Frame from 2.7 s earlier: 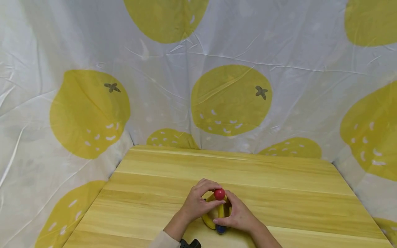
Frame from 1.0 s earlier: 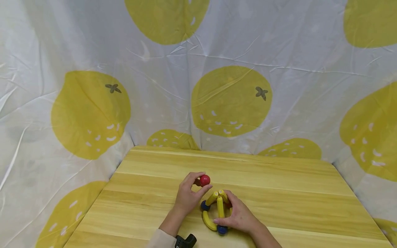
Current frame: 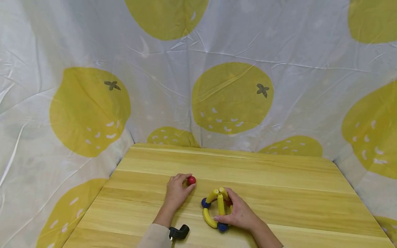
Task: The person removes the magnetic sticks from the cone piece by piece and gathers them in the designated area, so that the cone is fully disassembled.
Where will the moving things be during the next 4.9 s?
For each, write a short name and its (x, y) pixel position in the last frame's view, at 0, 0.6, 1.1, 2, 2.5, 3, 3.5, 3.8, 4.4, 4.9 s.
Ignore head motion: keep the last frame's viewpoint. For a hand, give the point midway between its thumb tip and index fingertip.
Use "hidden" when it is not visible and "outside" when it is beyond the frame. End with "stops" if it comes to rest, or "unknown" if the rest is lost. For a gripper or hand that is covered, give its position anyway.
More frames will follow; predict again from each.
straight yellow magnetic stick: (212, 196) (212, 196) (215, 193) (216, 192) (208, 192) (197, 192) (195, 196) (196, 196) (202, 194) (205, 193)
straight yellow magnetic stick: (221, 207) (221, 206) (224, 203) (225, 202) (224, 201) (224, 200) (225, 200) (224, 201) (229, 203) (234, 202)
straight yellow magnetic stick: (225, 194) (225, 194) (228, 191) (229, 190) (229, 190) (229, 190) (229, 190) (229, 190) (235, 191) (240, 191)
ring of curved magnetic sticks and balls: (218, 211) (218, 211) (222, 209) (222, 208) (222, 208) (223, 208) (222, 208) (222, 207) (227, 208) (232, 207)
left hand: (190, 180) (190, 181) (191, 179) (218, 191) (206, 189) (186, 190) (182, 195) (183, 192) (194, 188) (191, 184)
right hand: (212, 205) (212, 205) (216, 200) (217, 199) (218, 199) (218, 199) (218, 199) (223, 194) (229, 200) (235, 199)

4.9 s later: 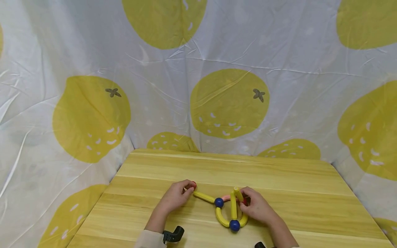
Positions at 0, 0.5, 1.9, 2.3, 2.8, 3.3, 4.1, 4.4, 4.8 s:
straight yellow magnetic stick: (204, 197) (209, 194) (210, 193) (213, 190) (224, 178) (226, 176) (219, 179) (218, 180) (216, 182)
straight yellow magnetic stick: (234, 206) (237, 204) (237, 207) (234, 212) (220, 209) (216, 214) (214, 224) (212, 226) (213, 228)
straight yellow magnetic stick: (239, 195) (243, 193) (244, 195) (245, 194) (249, 189) (247, 188) (236, 195) (233, 200) (232, 202)
ring of curved magnetic sticks and balls: (231, 211) (235, 209) (235, 211) (237, 209) (238, 202) (237, 201) (235, 203) (234, 206) (234, 207)
left hand: (190, 189) (192, 192) (235, 214) (235, 217) (222, 213) (214, 216) (217, 202) stops
right hand: (234, 203) (235, 199) (236, 202) (236, 200) (241, 198) (239, 198) (236, 200) (233, 204) (235, 204)

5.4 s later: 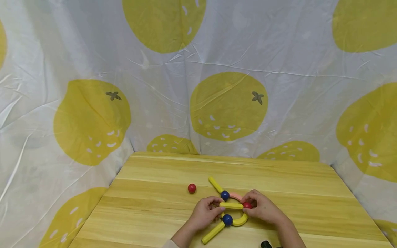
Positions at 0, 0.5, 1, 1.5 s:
straight yellow magnetic stick: (231, 205) (230, 205) (219, 200) hidden
left hand: (221, 207) (220, 205) (208, 203) unknown

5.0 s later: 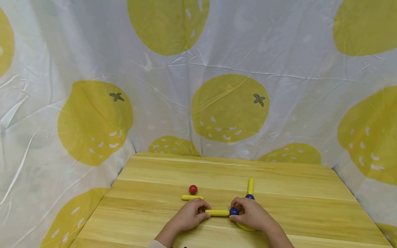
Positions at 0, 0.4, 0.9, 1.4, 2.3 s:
straight yellow magnetic stick: (217, 213) (215, 212) (201, 208) (192, 204) (193, 203)
left hand: (207, 214) (204, 213) (191, 208) (180, 205) (181, 204)

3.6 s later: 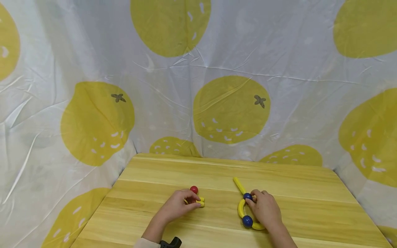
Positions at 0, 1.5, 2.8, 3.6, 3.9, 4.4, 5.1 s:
straight yellow magnetic stick: (239, 185) (225, 213) (213, 219) (195, 209) stops
left hand: (196, 205) (216, 218) (201, 218) (182, 210) (180, 211) (180, 211) (182, 207)
right hand: (245, 200) (234, 212) (234, 210) (234, 210) (234, 210) (234, 209) (236, 205)

